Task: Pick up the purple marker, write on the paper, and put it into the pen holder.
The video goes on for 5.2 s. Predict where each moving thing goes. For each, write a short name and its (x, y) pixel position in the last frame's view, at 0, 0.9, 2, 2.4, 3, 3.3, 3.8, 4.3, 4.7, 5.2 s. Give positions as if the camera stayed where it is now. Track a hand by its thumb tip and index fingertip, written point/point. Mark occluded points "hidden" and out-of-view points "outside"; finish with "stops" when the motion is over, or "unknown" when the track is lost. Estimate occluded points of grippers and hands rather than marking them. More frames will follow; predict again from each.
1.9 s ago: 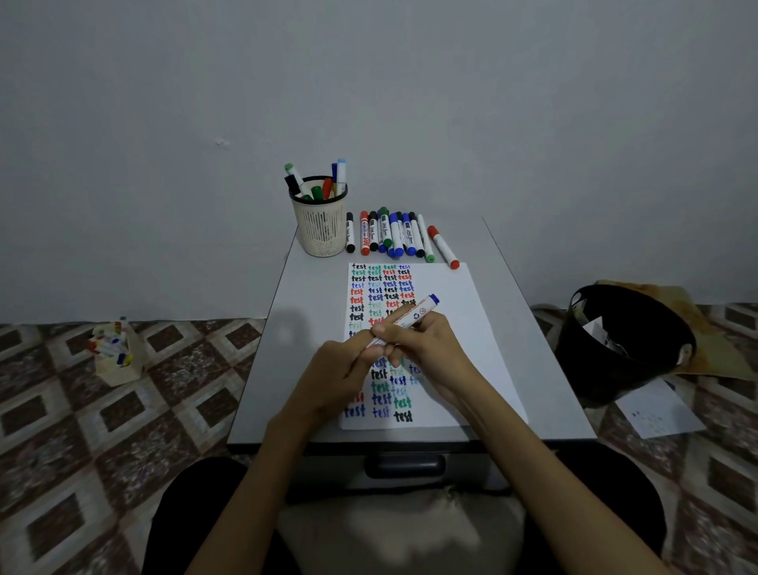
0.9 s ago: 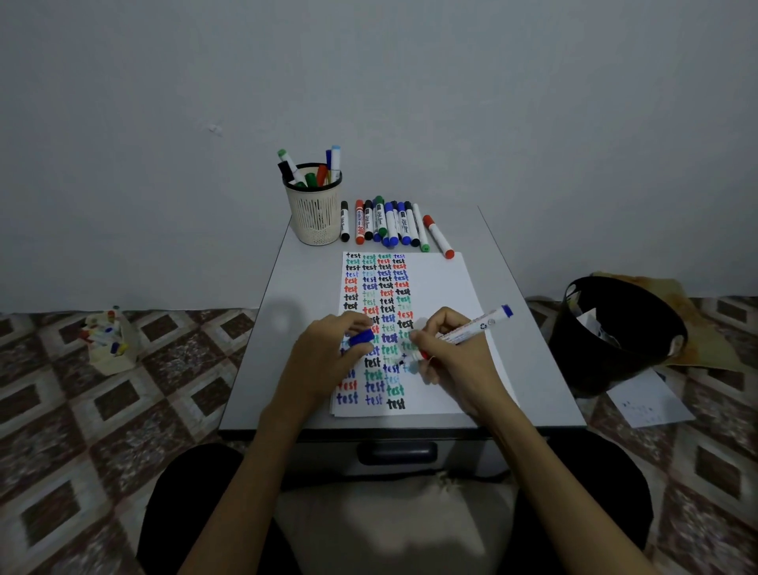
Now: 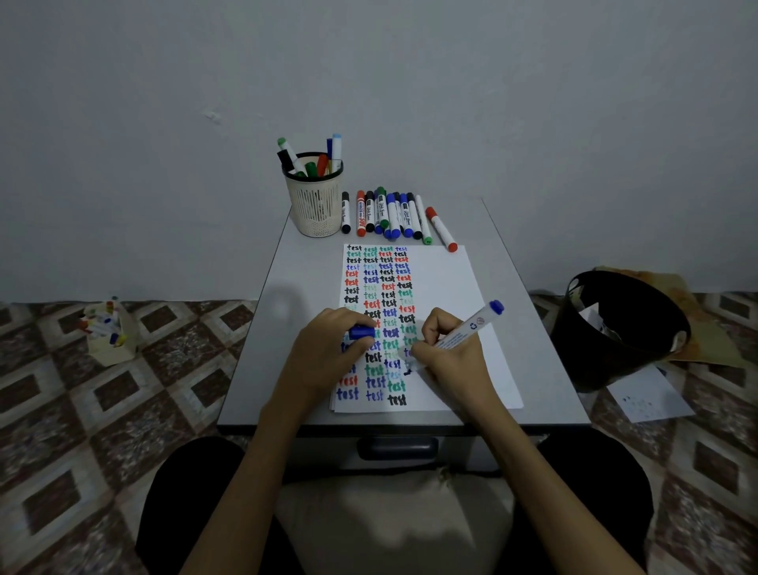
white marker with blue-purple cap: (457, 336) (465, 335) (487, 333) (455, 332) (416, 335) (414, 328) (350, 294) (354, 148) (327, 136) (336, 169)
left hand: (372, 335)/(372, 324) (372, 335)/(372, 323) (368, 335)/(374, 318) (370, 330)/(372, 307) (361, 337)/(372, 324) (365, 328)/(369, 318) (321, 294)/(321, 289) (343, 308)/(328, 275) (342, 309)/(334, 279) (345, 310)/(337, 284)
right hand: (411, 348)/(434, 349) (419, 350)/(441, 350) (427, 324)/(451, 335) (436, 326)/(437, 323) (411, 335)/(428, 334) (411, 328)/(424, 327) (376, 300)/(370, 292) (355, 151)/(361, 113) (332, 134)/(327, 98) (439, 225)/(448, 220)

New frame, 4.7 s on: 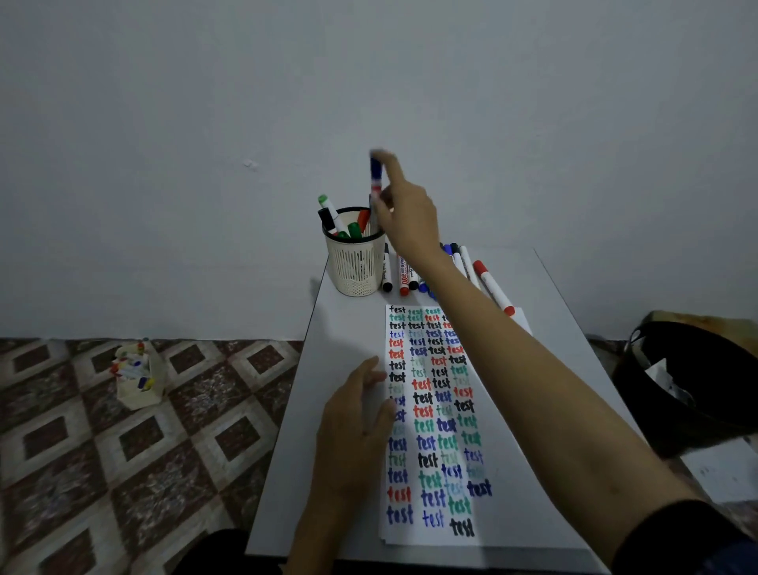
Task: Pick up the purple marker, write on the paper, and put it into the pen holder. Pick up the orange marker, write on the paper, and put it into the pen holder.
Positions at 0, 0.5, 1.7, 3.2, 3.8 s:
white marker with blue-purple cap: (375, 199) (383, 232) stops
white marker with orange-red cap: (494, 287) (491, 282) (469, 414) (542, 479) (541, 480)
left hand: (391, 399)/(380, 359) (395, 403)/(384, 366) (432, 436)/(438, 428) (426, 429)/(417, 413) (428, 436)/(421, 423)
right hand: (378, 192)/(373, 156) (491, 283)/(500, 276) (431, 412)/(432, 413) (475, 470)/(505, 478) (476, 474)/(509, 484)

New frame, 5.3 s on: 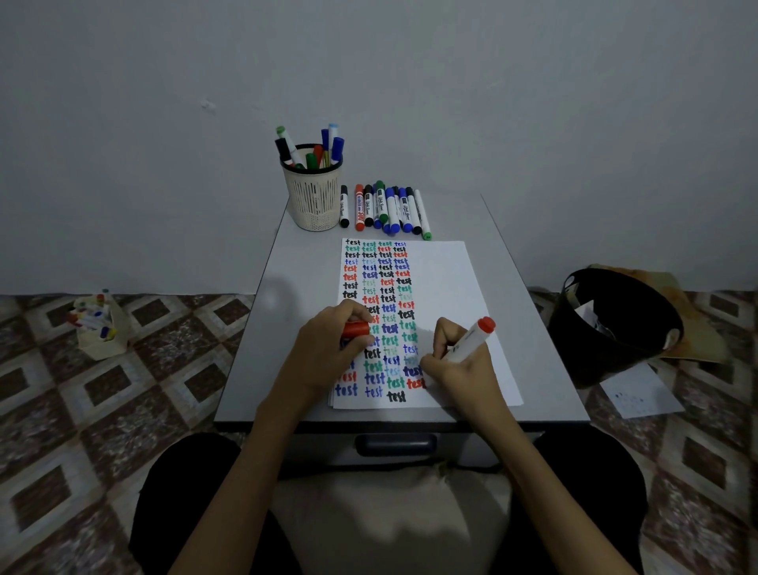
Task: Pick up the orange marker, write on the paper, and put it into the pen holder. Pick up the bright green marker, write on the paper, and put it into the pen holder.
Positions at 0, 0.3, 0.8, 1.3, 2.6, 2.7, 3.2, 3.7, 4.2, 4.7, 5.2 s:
white marker with orange-red cap: (463, 347) (482, 346) (441, 339) (394, 337) (324, 123) (320, 146) (325, 164) stops
white marker with bright green ends: (422, 215) (422, 215) (422, 215) (422, 215) (422, 215) (422, 215) (424, 214) (427, 213) (481, 203) (399, 298) (474, 313)
left hand: (374, 333)/(368, 319) (364, 320)/(368, 306) (371, 338)/(375, 318) (361, 334)/(367, 322) (371, 323)/(359, 286) (369, 324)/(360, 286) (371, 326)/(358, 287) (370, 325)/(357, 292) (373, 325)/(355, 290) (370, 321)/(378, 321) (357, 319)/(376, 297)
right hand: (418, 356)/(435, 362) (432, 333)/(454, 338) (432, 336)/(437, 334) (397, 338)/(390, 330) (326, 127)/(325, 81) (330, 142)/(319, 117) (410, 186)/(416, 163) (434, 224)/(441, 231) (502, 197)/(507, 198) (369, 311)/(373, 304) (438, 292)/(444, 295)

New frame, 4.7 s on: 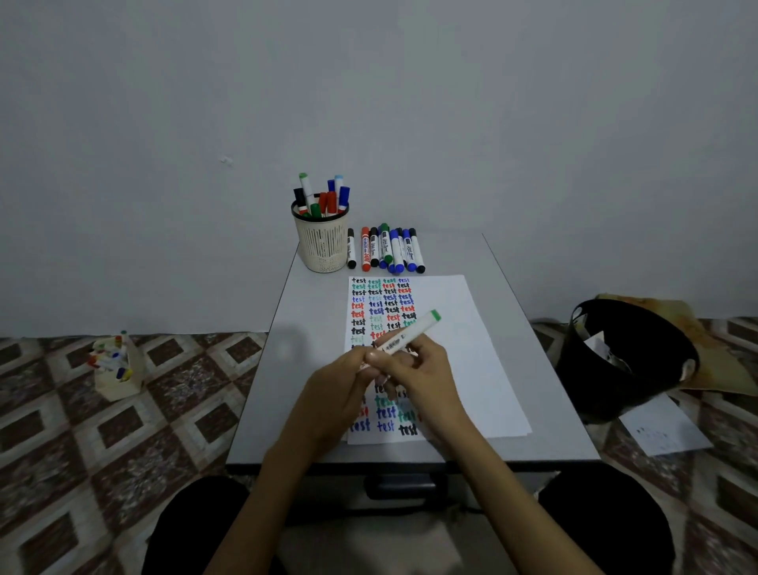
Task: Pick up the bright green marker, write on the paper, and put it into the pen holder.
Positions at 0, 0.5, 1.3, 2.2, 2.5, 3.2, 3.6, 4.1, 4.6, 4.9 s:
white marker with bright green ends: (403, 338) (475, 351) (478, 380) (486, 381) (490, 383) (493, 383) (509, 384) (464, 384) (424, 375) (409, 383)
left hand: (376, 360)/(383, 360) (363, 358)/(381, 337) (374, 373)/(381, 349) (377, 374)/(382, 351) (378, 374)/(381, 352) (377, 375)/(381, 355) (379, 373)/(375, 353) (378, 377)/(381, 363) (366, 377)/(373, 364) (361, 370)/(365, 363)
right hand: (374, 351)/(378, 344) (440, 331)/(446, 334) (423, 395)/(445, 401) (426, 393)/(452, 403) (431, 393)/(451, 405) (434, 390)/(454, 404) (440, 369)/(468, 379) (441, 380)/(443, 376) (431, 377)/(432, 371) (410, 390)/(405, 375)

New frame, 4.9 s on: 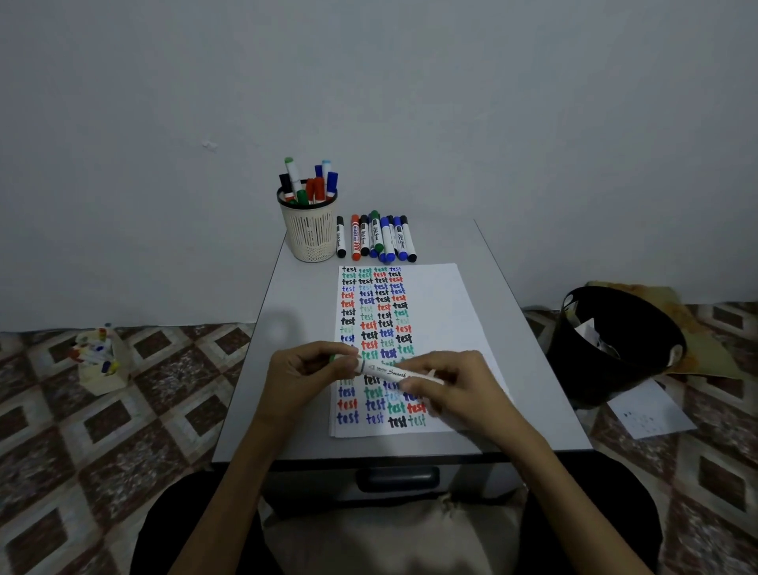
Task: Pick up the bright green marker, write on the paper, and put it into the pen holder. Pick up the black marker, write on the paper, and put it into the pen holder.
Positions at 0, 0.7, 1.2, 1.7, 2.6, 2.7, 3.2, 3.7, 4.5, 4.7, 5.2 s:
white marker with bright green ends: (400, 376) (372, 345) (339, 141) (329, 195) stops
white marker with black cap: (407, 238) (407, 238) (407, 238) (407, 238) (407, 238) (407, 238) (412, 238) (444, 245) (421, 299) (438, 279) (449, 247)
left hand: (351, 365)/(355, 356) (339, 346)/(334, 319) (361, 352)/(347, 312) (360, 354)/(351, 349) (356, 361)/(336, 325) (350, 357)/(335, 322) (359, 365)/(339, 322) (364, 345)/(339, 306) (404, 326)/(416, 335) (390, 313)/(398, 314) (352, 334)/(356, 319)
right hand: (402, 384)/(396, 368) (368, 343)/(366, 329) (333, 141)/(353, 72) (330, 184)/(333, 150) (427, 311)/(440, 289) (429, 296)/(438, 282) (410, 258)/(414, 253) (475, 216)/(470, 215) (406, 297)/(408, 304) (414, 275)/(424, 282) (410, 248)/(418, 243)

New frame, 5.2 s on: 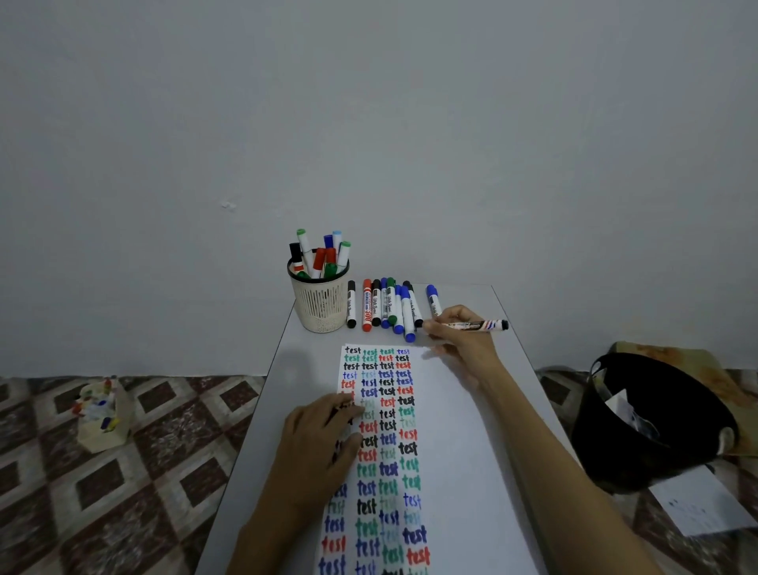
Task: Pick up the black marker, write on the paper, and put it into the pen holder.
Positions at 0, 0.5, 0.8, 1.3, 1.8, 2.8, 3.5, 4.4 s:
white marker with black cap: (467, 326) (448, 317) (446, 319) (443, 320) (447, 318) (449, 318) (442, 334) (392, 412)
left hand: (358, 430)/(364, 406) (361, 430)/(367, 405) (361, 431)/(366, 406) (360, 429)/(363, 407) (360, 428)/(365, 406) (361, 429)/(363, 406) (342, 410)/(349, 400) (343, 420)/(352, 410)
right hand: (424, 327)/(433, 320) (414, 335)/(426, 329) (411, 337)/(424, 332) (409, 338)/(420, 333) (413, 337)/(424, 333) (420, 333)/(430, 330) (420, 334)/(409, 327) (401, 417)/(398, 401)

